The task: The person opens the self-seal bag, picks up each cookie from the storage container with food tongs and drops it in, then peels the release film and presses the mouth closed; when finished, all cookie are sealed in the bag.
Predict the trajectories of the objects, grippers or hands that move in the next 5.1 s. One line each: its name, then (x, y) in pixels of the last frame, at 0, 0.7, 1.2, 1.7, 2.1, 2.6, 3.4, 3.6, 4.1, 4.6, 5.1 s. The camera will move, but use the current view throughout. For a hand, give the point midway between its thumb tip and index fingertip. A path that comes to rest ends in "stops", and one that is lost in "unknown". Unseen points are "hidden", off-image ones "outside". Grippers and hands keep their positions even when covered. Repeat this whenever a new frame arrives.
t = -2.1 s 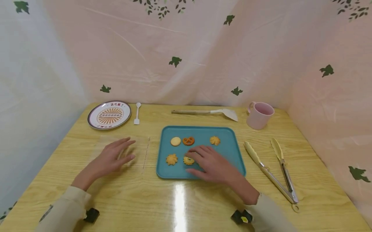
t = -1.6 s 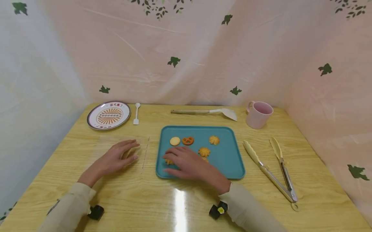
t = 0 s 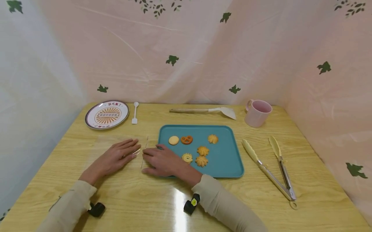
left hand: (138, 150) (136, 149) (133, 145) stops
right hand: (143, 163) (142, 164) (142, 163) (142, 162) (141, 162) (149, 157) (190, 148) (205, 146) (238, 146) (264, 151) (278, 161)

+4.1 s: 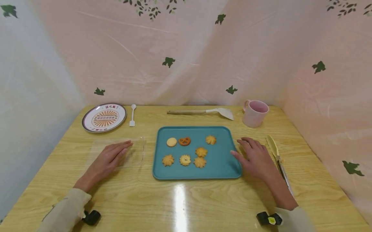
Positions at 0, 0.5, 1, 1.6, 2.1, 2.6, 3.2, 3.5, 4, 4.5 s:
metal food tongs with yellow tips: (278, 164) (278, 164) (278, 164) (269, 165) (269, 165) (270, 163) (265, 158) (258, 158) (243, 156) (235, 153)
right hand: (236, 147) (262, 151) (276, 160) (274, 168) (272, 168) (272, 165) (262, 163) (255, 162) (245, 156) (239, 156)

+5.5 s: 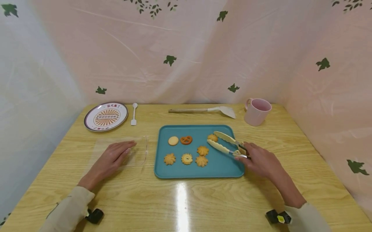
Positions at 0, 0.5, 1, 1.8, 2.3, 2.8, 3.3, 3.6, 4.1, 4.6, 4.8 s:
metal food tongs with yellow tips: (236, 148) (235, 148) (234, 149) (227, 147) (216, 147) (200, 149) (188, 151) (180, 152) (171, 152) (165, 153) (162, 152)
golden flower-shaped cookie: (213, 138) (211, 139) (210, 139) (202, 139) (189, 140) (174, 144) (163, 148) (155, 150) (146, 151) (141, 152) (139, 152)
right hand: (239, 155) (239, 154) (239, 153) (231, 150) (220, 150) (205, 151) (194, 153) (186, 156) (176, 155) (169, 155) (167, 156)

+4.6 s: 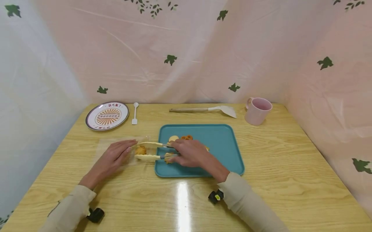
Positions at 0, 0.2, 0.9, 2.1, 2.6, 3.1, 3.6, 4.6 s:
metal food tongs with yellow tips: (165, 151) (163, 151) (156, 151) (160, 148) (178, 146) (203, 142) (209, 143) (209, 143)
golden flower-shaped cookie: (141, 151) (139, 151) (133, 152) (128, 155) stops
right hand: (169, 154) (168, 155) (160, 153) (166, 150) (184, 146) (208, 145) (214, 146) (215, 147)

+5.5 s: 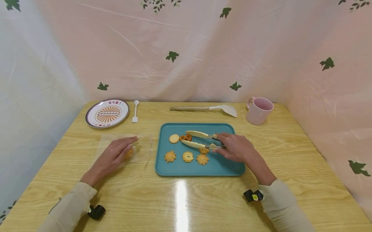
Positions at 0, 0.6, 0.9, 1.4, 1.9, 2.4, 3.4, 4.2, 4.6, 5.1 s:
metal food tongs with yellow tips: (210, 142) (207, 142) (202, 143) (189, 145) (177, 148) (170, 149) (161, 148) (157, 148) (159, 148) (164, 147)
brown pretzel-shaped cookie: (186, 138) (182, 138) (177, 140) (164, 143) (151, 147) (145, 149) (137, 147) (133, 148) (134, 149) (135, 151)
right hand: (215, 145) (213, 145) (208, 146) (196, 147) (184, 149) (176, 151) (166, 148) (162, 151) (164, 151) (171, 151)

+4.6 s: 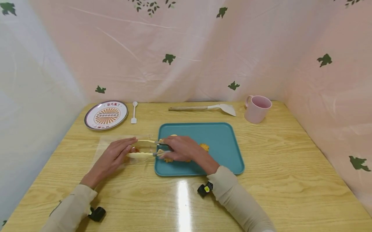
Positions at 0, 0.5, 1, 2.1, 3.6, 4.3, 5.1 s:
metal food tongs with yellow tips: (157, 148) (162, 148) (171, 147) (194, 141) (195, 142) (194, 142) (189, 143)
pale round cookie: (173, 135) (173, 135) (173, 135) (173, 135) (172, 139) (171, 139) (164, 140)
right hand: (162, 151) (169, 151) (177, 149) (198, 143) (201, 145) (201, 147) (196, 148)

